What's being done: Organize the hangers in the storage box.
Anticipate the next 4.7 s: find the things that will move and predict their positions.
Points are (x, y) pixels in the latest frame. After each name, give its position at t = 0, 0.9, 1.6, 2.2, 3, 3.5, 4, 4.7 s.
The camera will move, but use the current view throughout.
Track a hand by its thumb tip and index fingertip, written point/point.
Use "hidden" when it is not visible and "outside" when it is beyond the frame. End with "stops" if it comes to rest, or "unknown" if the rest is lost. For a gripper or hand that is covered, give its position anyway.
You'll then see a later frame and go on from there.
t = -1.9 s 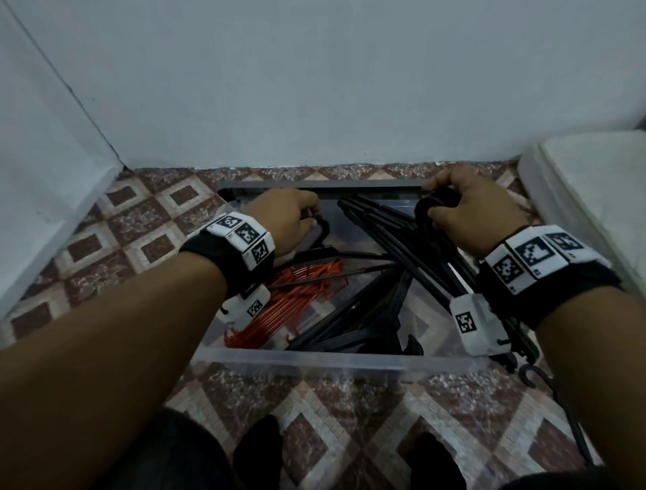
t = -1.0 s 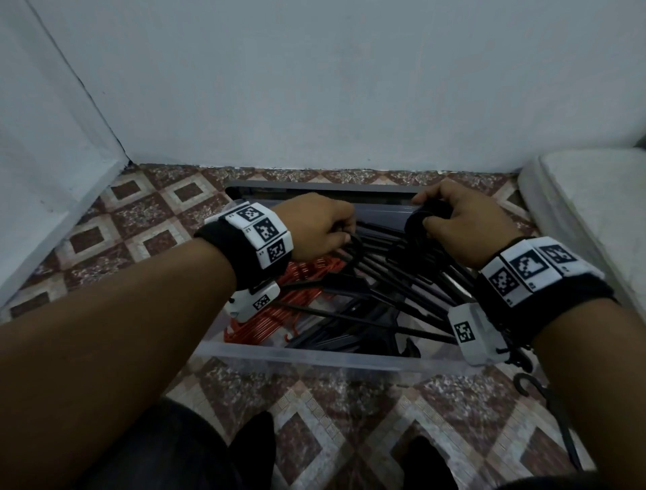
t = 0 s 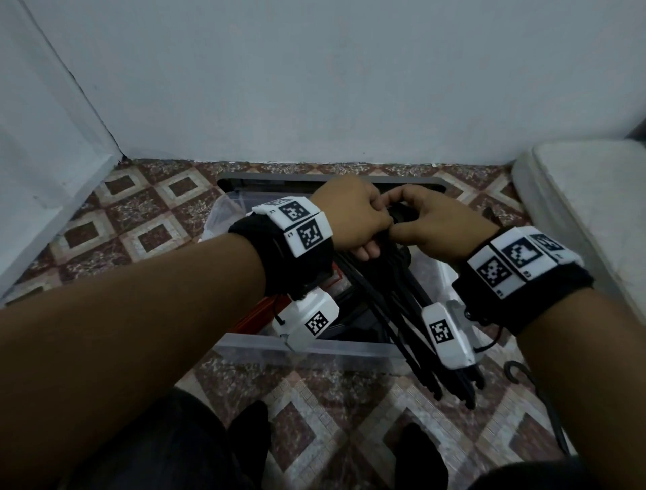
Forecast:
bunch of black hangers: (402, 298) (408, 260) (376, 201) (370, 232) (363, 270) (364, 288) (365, 302) (347, 312)
bundle of red hangers: (264, 311) (264, 311) (264, 311) (264, 311) (264, 311) (264, 311) (264, 311) (324, 266)
left hand: (386, 220)/(386, 227) (354, 247)/(353, 233) (335, 205)/(330, 194) (346, 240)/(342, 221) (333, 288)/(330, 289) unknown
right hand: (381, 238)/(370, 211) (427, 205)/(401, 188) (417, 173)/(413, 185) (401, 213)/(397, 214) (390, 251)/(393, 250) unknown

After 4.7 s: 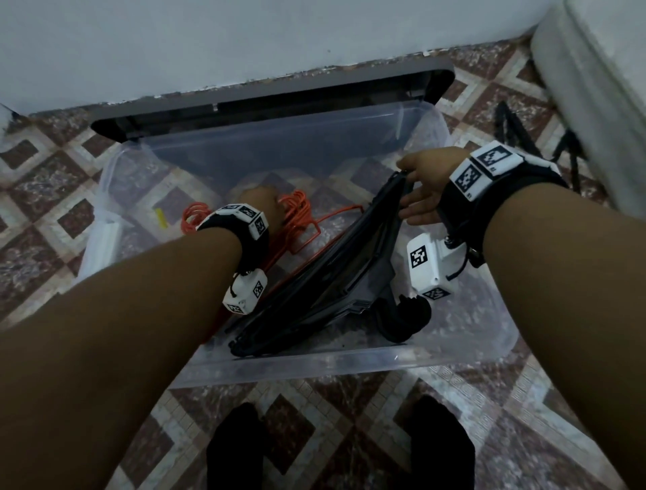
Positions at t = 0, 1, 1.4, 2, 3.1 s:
single red hanger: hidden (249, 187) (207, 153) (193, 210) hidden
bundle of red hangers: (278, 237) (187, 269) (187, 269) (187, 269) (239, 256)
right hand: (396, 164)/(402, 182) (275, 203)/(267, 214) (207, 127)/(206, 139) (222, 198)/(211, 197) (293, 155)/(303, 151)

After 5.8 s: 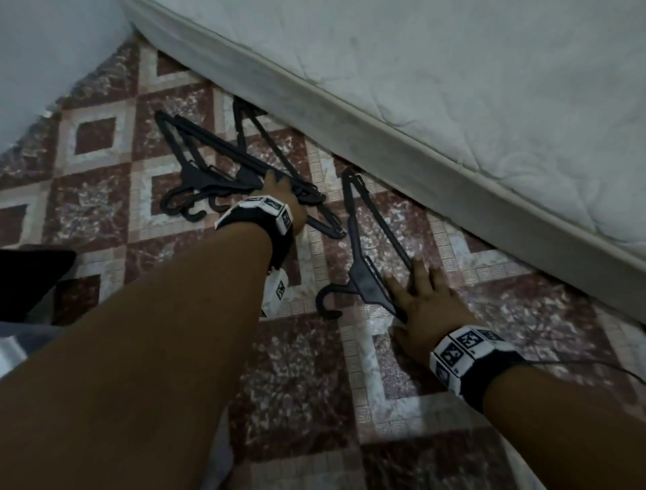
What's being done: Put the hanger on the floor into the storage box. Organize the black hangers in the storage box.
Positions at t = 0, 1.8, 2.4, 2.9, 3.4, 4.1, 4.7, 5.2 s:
small bunch of black hangers: (237, 167) (303, 239) (276, 238) (230, 237) hidden hidden hidden hidden
single black hanger: (373, 258) (375, 293) (374, 289) (391, 335) hidden hidden hidden hidden
left hand: (296, 208)/(284, 181) (316, 284)/(303, 308) unknown
right hand: (394, 324)/(392, 271) (397, 359)/(408, 289) (397, 352)/(402, 284) (404, 360)/(421, 364) unknown

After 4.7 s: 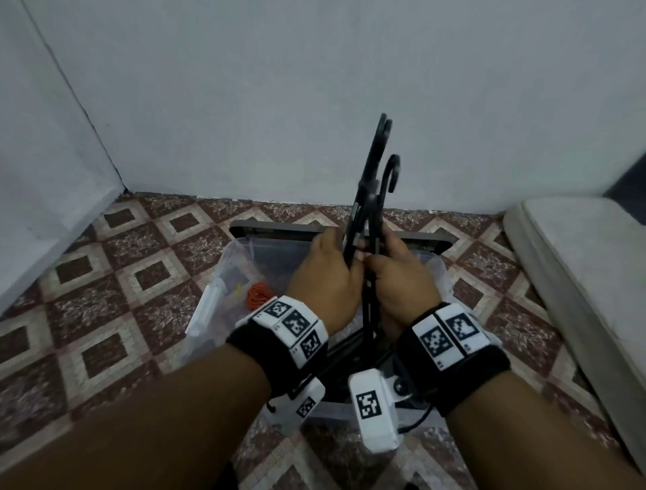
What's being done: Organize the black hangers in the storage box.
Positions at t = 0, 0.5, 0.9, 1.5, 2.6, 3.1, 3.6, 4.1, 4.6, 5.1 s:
small bunch of black hangers: (363, 217) (380, 245) (343, 275) (338, 290) (362, 321) (364, 310) (378, 309) (380, 333) (378, 276) (350, 268)
single black hanger: (376, 248) (398, 285) (378, 299) (388, 308) (393, 330) hidden hidden hidden hidden hidden
left hand: (363, 252)/(354, 241) (383, 315)/(385, 274) (331, 224)/(316, 190) (324, 239)/(328, 234) (371, 289)/(381, 274) (358, 267)/(359, 264) (357, 266)/(356, 254) (365, 269)/(360, 257) (367, 291)/(343, 316) (330, 251)/(327, 268)
right hand: (360, 257)/(357, 221) (368, 270)/(381, 260) (363, 306)/(353, 274) (364, 281)/(356, 282) (362, 308)/(360, 301) (375, 271)/(365, 250) (387, 259)/(369, 250) (374, 285)/(366, 254) (443, 237)/(435, 203) (425, 280)/(398, 243)

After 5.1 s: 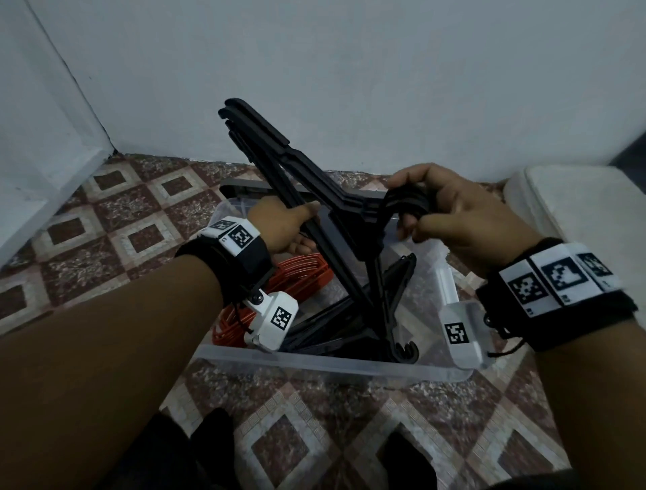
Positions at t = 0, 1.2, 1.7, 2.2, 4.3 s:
small bunch of black hangers: (338, 222) (325, 199) (338, 221) (327, 283) (368, 310)
left hand: (319, 206)/(316, 224) (306, 199)/(307, 204) (382, 286)/(367, 298) (300, 280)/(280, 299) (348, 317)/(337, 299)
right hand: (412, 231)/(386, 193) (372, 238)/(360, 225) (393, 235)/(392, 214) (371, 276)/(367, 245) (411, 277)/(419, 283)

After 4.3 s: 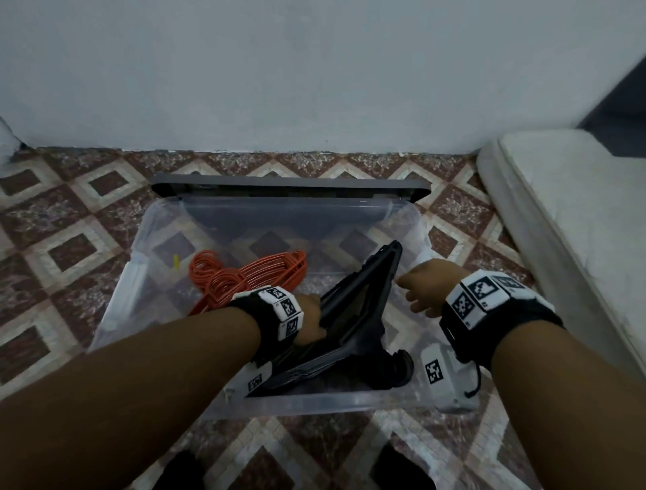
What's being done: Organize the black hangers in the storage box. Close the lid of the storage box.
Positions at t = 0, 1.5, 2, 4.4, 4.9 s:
bundle of red hangers: (247, 281) (248, 290) (252, 286) (253, 305) (253, 305)
dark gray storage box lid: (291, 187) (291, 187) (291, 187) (291, 187) (316, 184)
left hand: (325, 332)/(310, 309) (232, 325)/(230, 319) (250, 311)/(242, 313) (176, 242)/(140, 244) (188, 164)/(178, 176)
right hand: (395, 279)/(405, 285) (366, 270)/(371, 280) (377, 276)/(383, 284) (428, 243)/(444, 243) unknown

